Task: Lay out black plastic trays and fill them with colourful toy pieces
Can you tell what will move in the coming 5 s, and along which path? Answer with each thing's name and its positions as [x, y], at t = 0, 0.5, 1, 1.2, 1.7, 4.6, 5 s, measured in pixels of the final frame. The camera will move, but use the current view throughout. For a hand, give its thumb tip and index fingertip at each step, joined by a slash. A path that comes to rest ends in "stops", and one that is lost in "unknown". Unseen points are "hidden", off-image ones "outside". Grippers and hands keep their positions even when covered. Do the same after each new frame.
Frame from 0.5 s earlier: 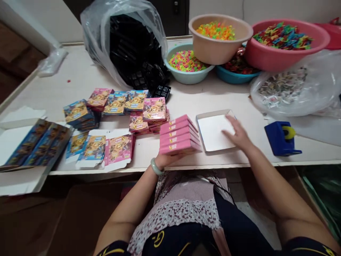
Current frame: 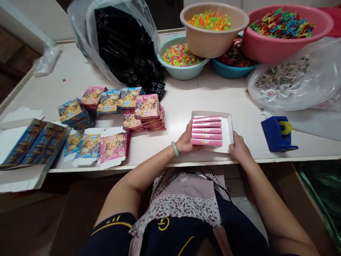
stack of pink toy boxes: [207, 132] [196, 145] [193, 153] [195, 153] [195, 158] stops
stack of pink toy boxes: [148, 110] [148, 110] [148, 110] [148, 110] [148, 110] [191, 90] [186, 120]
shallow white cardboard display tray: [218, 133] [198, 137] [202, 144] stops
left hand: [206, 149]/[201, 119] [188, 165]/[183, 132] [178, 143]/[181, 131] [180, 146]/[182, 132] [158, 141]/[161, 132] [175, 127]/[176, 122] [178, 143]/[177, 139]
right hand: [231, 143]/[232, 131] [209, 140]/[208, 130] [202, 139]/[197, 135] [206, 136]/[198, 133] [199, 124]/[195, 125] [197, 108]/[189, 76] [192, 124]/[181, 104]

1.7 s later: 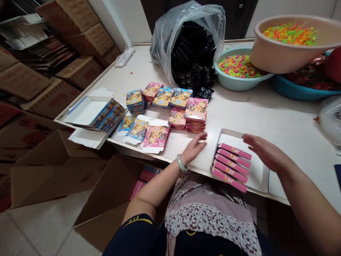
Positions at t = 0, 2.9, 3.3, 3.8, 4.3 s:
stack of pink toy boxes: [196, 112] [261, 98] [237, 129] [233, 130] [234, 133]
left hand: [205, 141]/[207, 132] [225, 133]/[224, 127] [225, 149]/[221, 145] [224, 148]/[219, 144] [227, 145]/[220, 144]
right hand: [253, 137]/[243, 136] [262, 119]/[263, 83] [244, 135]/[235, 111] [236, 138]/[233, 114] [231, 144]/[231, 118]

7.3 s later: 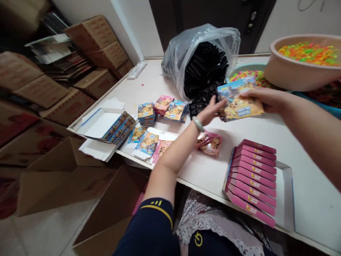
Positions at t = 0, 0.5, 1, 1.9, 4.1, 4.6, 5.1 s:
stack of blue toy boxes: [240, 100] [263, 121] [258, 120] [300, 199] [288, 205] stops
stack of blue toy boxes: [176, 111] [176, 111] [176, 111] [176, 111] [194, 94] [275, 116] [270, 118]
left hand: [229, 102]/[224, 92] [253, 138]/[253, 106] [254, 134]/[255, 105] [260, 205]/[276, 179] [193, 98]/[190, 90] [263, 134]/[266, 104] [262, 133]/[262, 107]

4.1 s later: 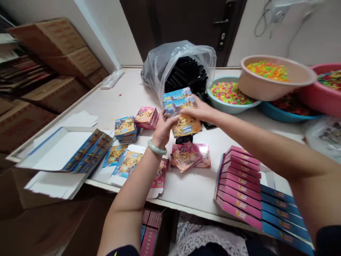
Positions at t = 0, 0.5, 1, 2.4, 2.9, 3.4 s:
stack of blue toy boxes: [181, 112] [256, 128] [250, 129] [285, 176] stops
shallow white cardboard display tray: [265, 192] [265, 192] [265, 192] [265, 192] [265, 192] [266, 202]
left hand: [181, 116]/[176, 106] [250, 144]/[247, 116] [248, 144]/[244, 118] [262, 170]/[255, 151] [236, 159]/[232, 142] [223, 194]/[222, 188]
right hand: [181, 113]/[184, 98] [249, 140]/[260, 118] [248, 140]/[246, 113] [269, 184]/[266, 154] unknown

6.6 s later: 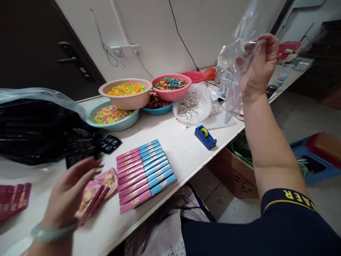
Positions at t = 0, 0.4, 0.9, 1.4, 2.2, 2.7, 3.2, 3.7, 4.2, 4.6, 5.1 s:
stack of pink toy boxes: [134, 190] [134, 190] [134, 190] [134, 190] [134, 190] [137, 206] [140, 212] [143, 206] stops
stack of pink toy boxes: [129, 162] [129, 162] [129, 162] [129, 162] [129, 162] [130, 176] [130, 179] [134, 176] stops
stack of blue toy boxes: [160, 176] [160, 176] [160, 176] [160, 176] [160, 176] [163, 185] [165, 188] [169, 184] stops
stack of blue toy boxes: [151, 151] [151, 151] [151, 151] [151, 151] [151, 151] [153, 161] [154, 162] [157, 161] stops
shallow white cardboard display tray: [147, 179] [147, 179] [147, 179] [147, 179] [147, 179] [150, 186] [152, 190] [154, 185] stops
clear plastic wrapping bag: [239, 68] [172, 126] [118, 129] [107, 136] [140, 145] [143, 149] [140, 156] [138, 155] [145, 179] [158, 205] [157, 199]
left hand: [106, 158]/[100, 147] [148, 136]/[159, 131] [106, 117]/[113, 116] [75, 139]/[85, 135] [116, 155]/[115, 157] [127, 168]/[126, 169] [126, 188]/[125, 184] [112, 172]/[113, 175] [114, 224]/[117, 218] outside [127, 242]/[131, 243]
right hand: [258, 46]/[256, 44] [191, 77]/[188, 71] [153, 152]/[138, 126] [129, 130]/[130, 126] [162, 138]/[164, 143] [164, 154]/[162, 154] [165, 162]/[166, 157] [158, 148]/[158, 147] [184, 174]/[182, 175] [208, 216]/[203, 218] [188, 190]/[187, 190]

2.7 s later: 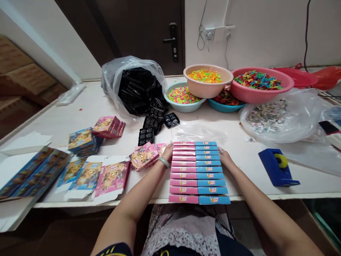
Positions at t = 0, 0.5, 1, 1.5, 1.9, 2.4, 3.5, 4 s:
clear plastic wrapping bag: [198, 135] [194, 139] [192, 138] [198, 167] [200, 196] [199, 190] [201, 189] [202, 224]
left hand: [182, 145]/[180, 145] [177, 161]/[176, 156] [170, 141]/[170, 143] [166, 186]/[170, 183] [162, 241]/[168, 236] [168, 204]/[169, 205] [170, 206]/[169, 205] outside/[151, 254]
right hand: [213, 150]/[211, 148] [212, 158]/[213, 153] [211, 141]/[210, 140] [240, 190]/[238, 189] [250, 254]/[245, 251] [232, 205]/[229, 203] [227, 210]/[231, 206] outside

